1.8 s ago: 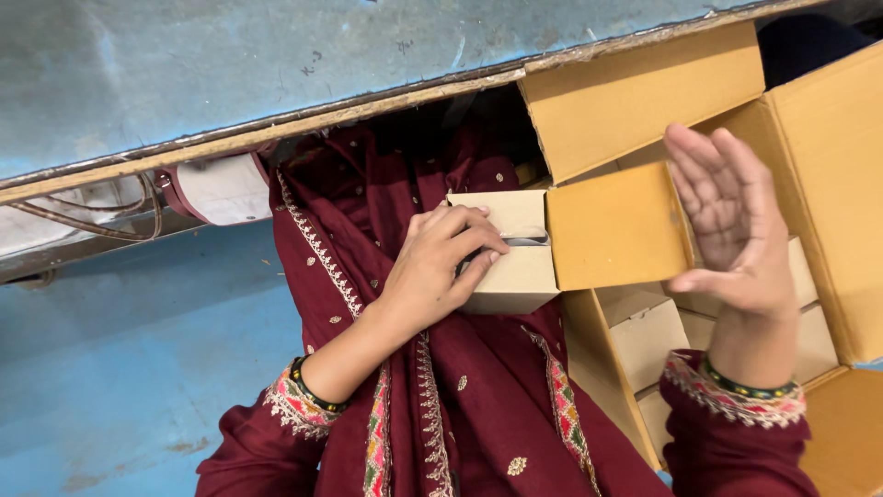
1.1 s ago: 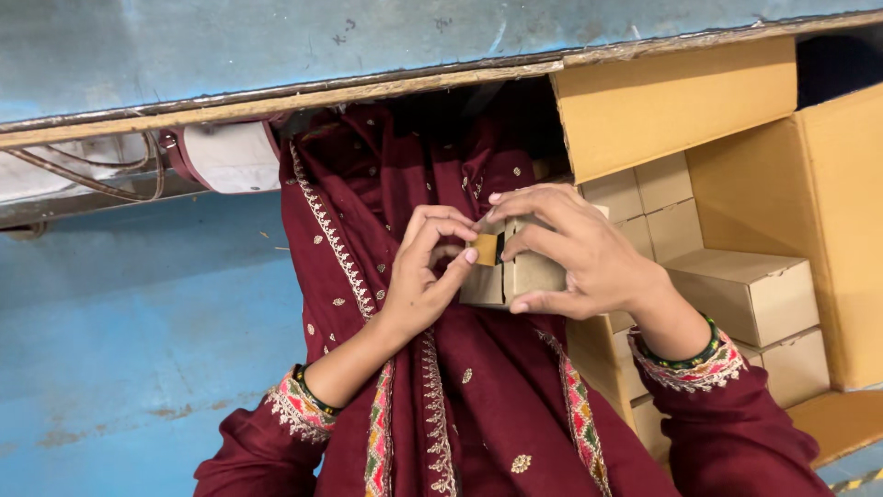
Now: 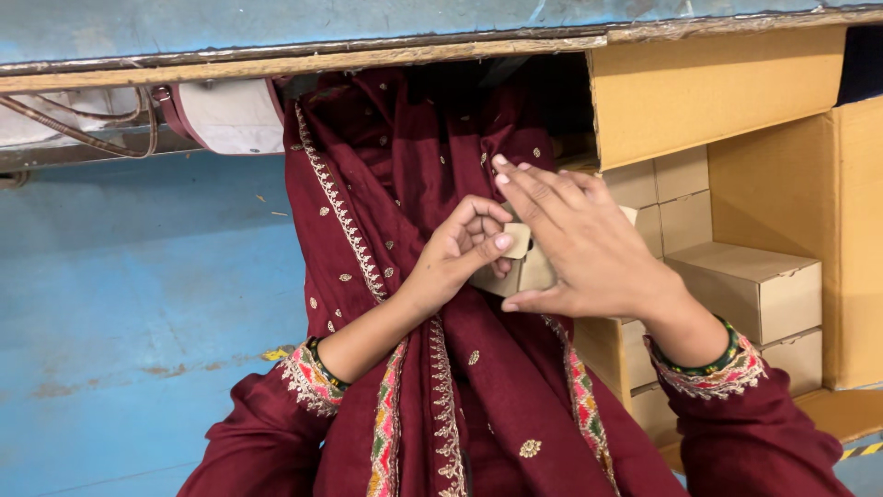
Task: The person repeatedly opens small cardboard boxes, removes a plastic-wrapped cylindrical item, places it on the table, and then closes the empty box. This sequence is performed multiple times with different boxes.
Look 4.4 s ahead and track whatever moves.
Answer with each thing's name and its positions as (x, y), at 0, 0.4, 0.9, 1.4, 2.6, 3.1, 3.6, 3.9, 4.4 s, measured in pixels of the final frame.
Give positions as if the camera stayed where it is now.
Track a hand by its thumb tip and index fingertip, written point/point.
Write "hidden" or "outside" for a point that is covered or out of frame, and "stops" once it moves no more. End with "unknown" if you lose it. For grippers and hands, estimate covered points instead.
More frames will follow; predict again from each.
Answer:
small cardboard box: (538, 260) (543, 266) (539, 263) (541, 265) outside hidden hidden hidden hidden
left hand: (504, 238)/(507, 222) (520, 243)/(515, 233) (519, 240)/(514, 229) (517, 237)/(520, 219) outside outside outside outside outside
right hand: (505, 305)/(505, 172) (511, 315)/(512, 179) (513, 312)/(512, 176) (525, 314)/(522, 181) outside unknown

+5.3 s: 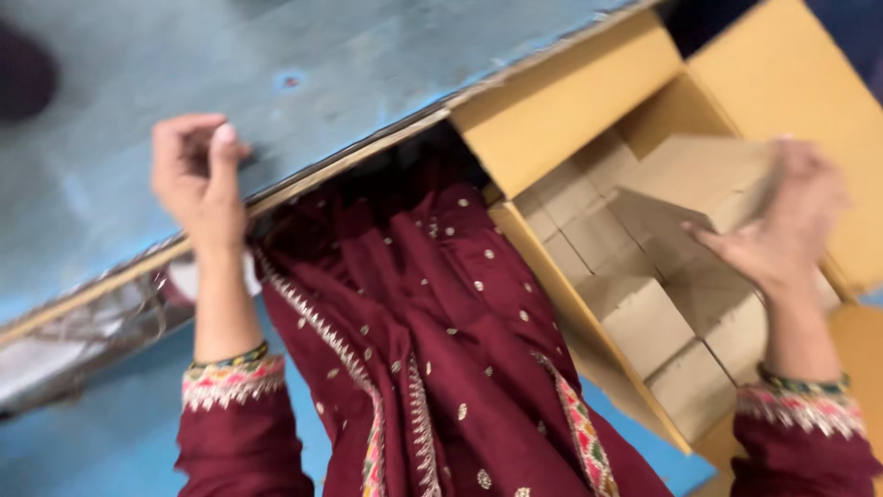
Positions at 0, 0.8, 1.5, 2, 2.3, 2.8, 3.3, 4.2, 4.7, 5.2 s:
small cardboard box: (697, 200) (475, 294) (456, 308) (490, 306) (492, 299) (487, 296) (490, 272) (520, 297) (516, 291) (491, 293)
black cylinder with silver interior: hidden hidden hidden hidden hidden (473, 296) (458, 266) (519, 294) (512, 293) (487, 294)
clear plastic bag: hidden hidden hidden hidden hidden hidden hidden (545, 306) (539, 302) (513, 318)
left hand: (225, 129)/(214, 123) (492, 279)/(466, 232) (461, 327)/(441, 280) (487, 325)/(477, 283) (477, 315)/(469, 279) (470, 315)/(449, 284) (431, 292)/(447, 265) (516, 341)/(506, 360) (494, 305)/(486, 260) (459, 206)/(465, 206)
right hand: (684, 228)/(778, 143) (493, 348)/(459, 234) (491, 358)/(441, 255) (516, 360)/(472, 264) (515, 353)/(482, 283) (523, 341)/(516, 276) (601, 256)/(603, 250) outside (556, 340)/(520, 197) (529, 325)/(489, 231)

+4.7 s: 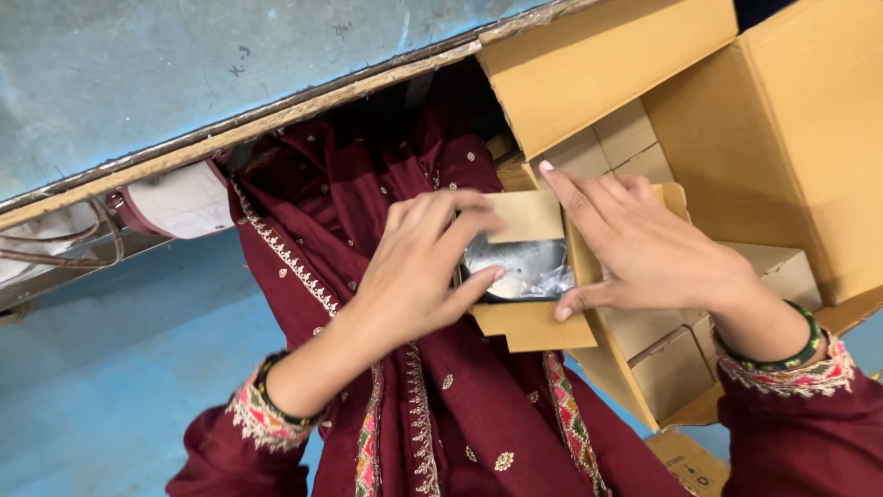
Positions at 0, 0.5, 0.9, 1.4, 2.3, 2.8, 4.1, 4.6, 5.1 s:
small cardboard box: (531, 269) (499, 264) (483, 255) (482, 281) (454, 284) (459, 271) (446, 275) (450, 251) (463, 255)
black cylinder with silver interior: (521, 268) (488, 264) (470, 258) (483, 273) (443, 279) (453, 282) (362, 305) outside outside
clear plastic bag: (549, 282) (514, 292) (511, 258) (514, 298) (458, 286) (461, 306) (453, 296) (441, 265) (454, 274)
left hand: (502, 279)/(500, 229) (471, 163)/(476, 164) (409, 177)/(419, 177) (464, 309)/(476, 297) (427, 321)/(442, 301) (454, 361)/(459, 230) (413, 365)/(384, 349) outside (145, 171)/outside
right hand: (559, 322)/(544, 163) (530, 302)/(504, 197) (519, 304)/(452, 193) (561, 349)/(466, 220) (496, 332)/(446, 227) (504, 320)/(469, 216) (488, 323)/(434, 225) (502, 296)/(459, 233) (498, 303)/(463, 236)

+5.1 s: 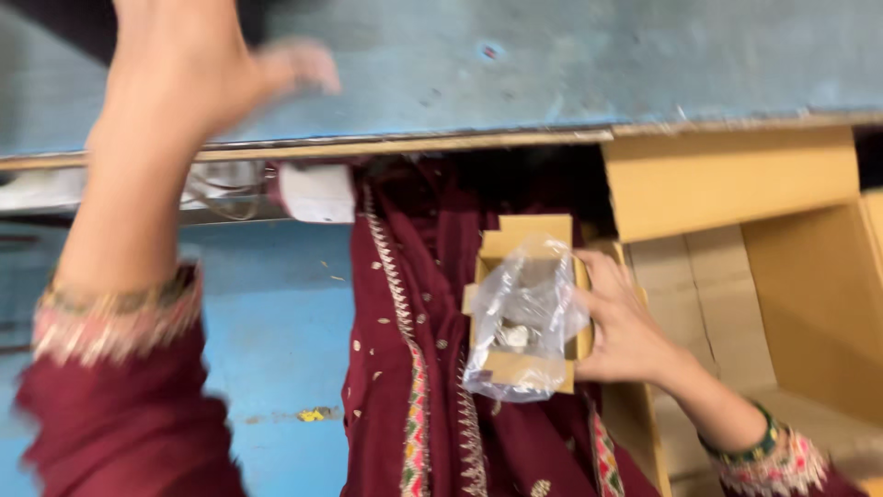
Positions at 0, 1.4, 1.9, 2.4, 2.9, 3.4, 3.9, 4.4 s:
small cardboard box: (535, 306) (538, 319) (540, 311) (549, 317) (547, 324) (547, 333) (550, 330) (561, 325)
clear plastic bag: (521, 320) (542, 328) hidden hidden hidden hidden hidden hidden
left hand: (338, 154)/(285, 34) (519, 390)/(534, 300) (530, 314)/(537, 283) (515, 305)/(516, 295) (505, 303)/(523, 296) (530, 307)/(521, 299) (536, 307)/(526, 297) (535, 301)/(534, 290)
right hand: (553, 362)/(542, 289) (545, 365)/(560, 283) (693, 375)/(685, 285) (549, 387)/(535, 313) (533, 360)/(518, 260) (531, 374)/(522, 259) (540, 379)/(527, 258) (547, 376)/(547, 260)

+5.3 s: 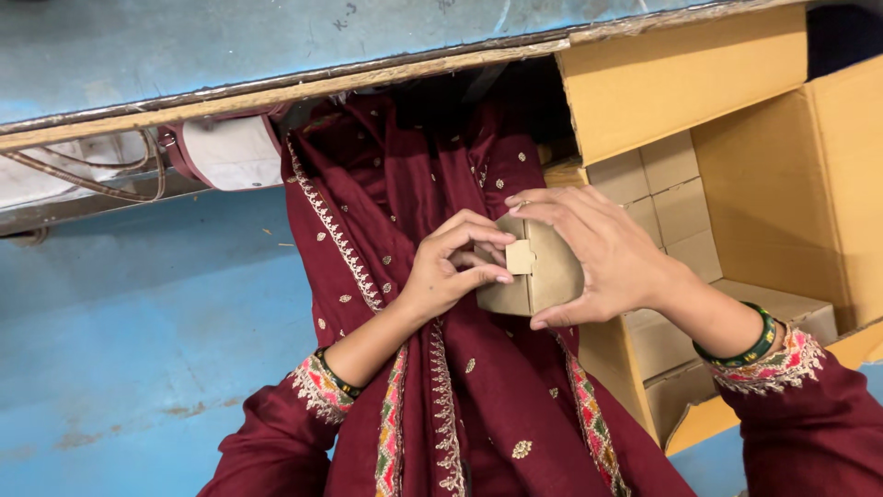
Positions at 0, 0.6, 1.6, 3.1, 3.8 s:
left hand: (505, 273)/(506, 244) (520, 288)/(533, 260) (523, 263)/(530, 232) (371, 37)/(348, 33) (317, 56)/(300, 53)
right hand: (533, 323)/(519, 211) (551, 328)/(549, 235) (542, 346)/(531, 229) outside unknown

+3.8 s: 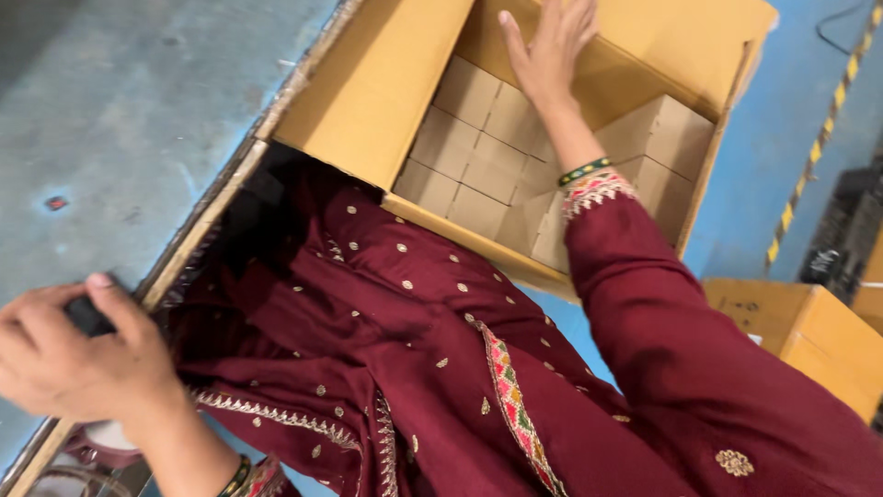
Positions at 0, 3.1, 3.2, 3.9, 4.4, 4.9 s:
small cardboard box: (538, 231) (433, 289) (433, 287) (423, 286) (429, 273) (430, 272)
left hand: (108, 306)/(95, 315) outside outside (406, 289)/(358, 245) (394, 320)/(365, 281) (414, 320)/(396, 305)

